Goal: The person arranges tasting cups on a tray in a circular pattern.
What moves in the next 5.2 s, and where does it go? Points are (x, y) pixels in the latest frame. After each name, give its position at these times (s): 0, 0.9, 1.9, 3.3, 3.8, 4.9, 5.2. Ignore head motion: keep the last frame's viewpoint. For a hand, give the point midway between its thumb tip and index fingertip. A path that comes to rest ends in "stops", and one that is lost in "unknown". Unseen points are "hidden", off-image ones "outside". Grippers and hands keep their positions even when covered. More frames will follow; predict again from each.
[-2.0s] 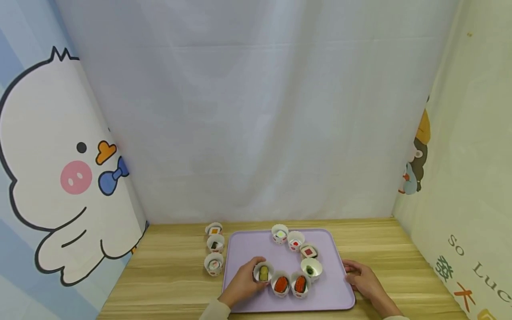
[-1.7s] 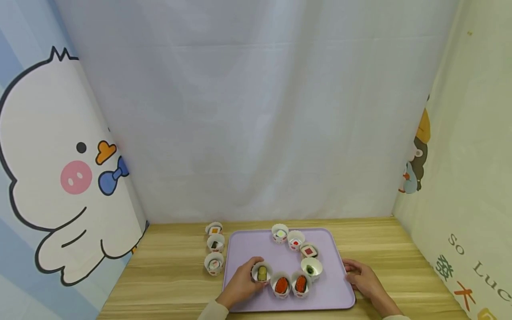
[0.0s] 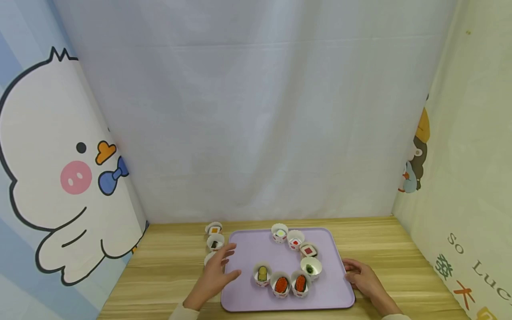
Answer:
white cup with pink-and-white sushi: (210, 260) (210, 260) (214, 262) (208, 258) (209, 253) (235, 243) (241, 245)
left hand: (237, 252) (212, 247) (212, 253) (210, 251) (212, 244) (237, 237) (241, 238)

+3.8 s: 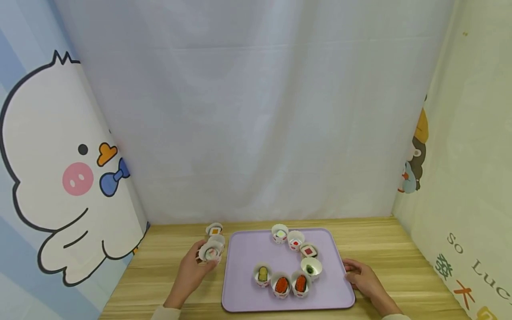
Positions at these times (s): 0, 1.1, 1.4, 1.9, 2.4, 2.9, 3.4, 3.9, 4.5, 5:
white cup with pink-and-white sushi: (210, 253) (235, 244) (241, 246) (245, 250) (249, 255) (250, 258) stops
left hand: (212, 245) (237, 238) (241, 239) (245, 243) (248, 248) (249, 251) (251, 253) (250, 253) (246, 249) (239, 244)

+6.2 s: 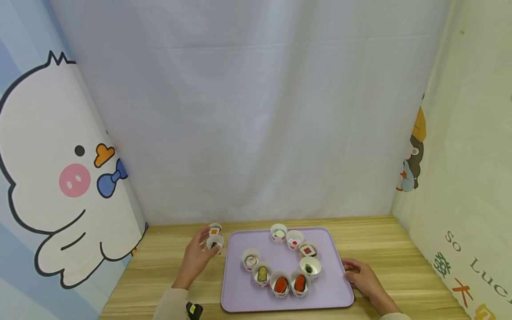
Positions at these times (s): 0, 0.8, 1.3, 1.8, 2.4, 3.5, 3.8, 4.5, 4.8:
white cup with black seaweed rice ball: (214, 244) (214, 244) (214, 245) (214, 244) (214, 244) (212, 245) (213, 240) (226, 229) (235, 228)
left hand: (214, 232) (208, 232) (210, 235) (215, 236) (215, 237) (214, 237) (215, 234) (227, 223) (235, 221)

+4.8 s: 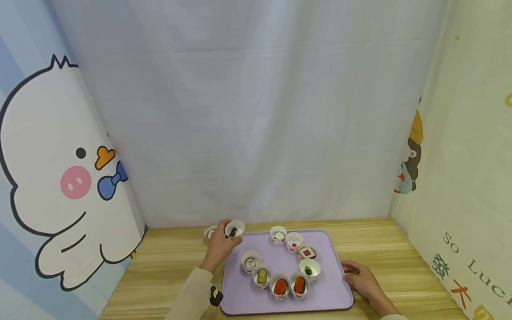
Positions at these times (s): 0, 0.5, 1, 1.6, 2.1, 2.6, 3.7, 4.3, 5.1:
white cup with black seaweed rice ball: (234, 230) (246, 233) (253, 237) (254, 243) (255, 244) stops
left hand: (235, 223) (246, 227) (252, 232) (253, 236) (254, 236) (253, 238) (244, 232) (228, 228) (210, 221)

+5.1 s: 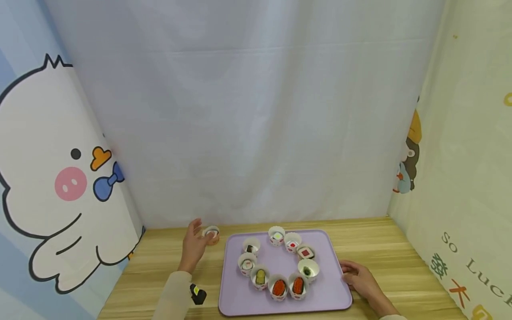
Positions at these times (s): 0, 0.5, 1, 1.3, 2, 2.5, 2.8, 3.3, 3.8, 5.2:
white cup with orange-centered square sushi: (211, 234) (211, 234) (210, 234) (211, 235) (215, 237) (216, 238) (214, 238) (212, 231) (223, 222) (255, 224)
left hand: (207, 221) (208, 224) (209, 227) (212, 227) (215, 231) (218, 233) (216, 232) (215, 226) (224, 218) (255, 220)

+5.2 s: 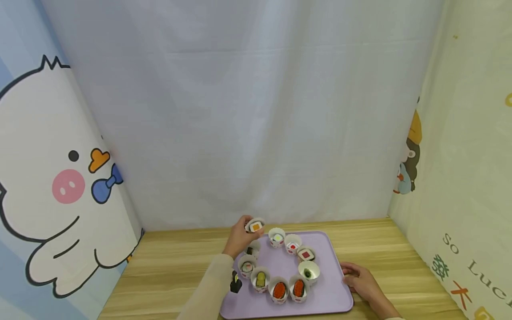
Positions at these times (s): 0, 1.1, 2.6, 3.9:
white cup with orange-centered square sushi: (255, 226) (261, 230) (260, 239) (260, 240)
left hand: (255, 222) (260, 226) (260, 233) (246, 230)

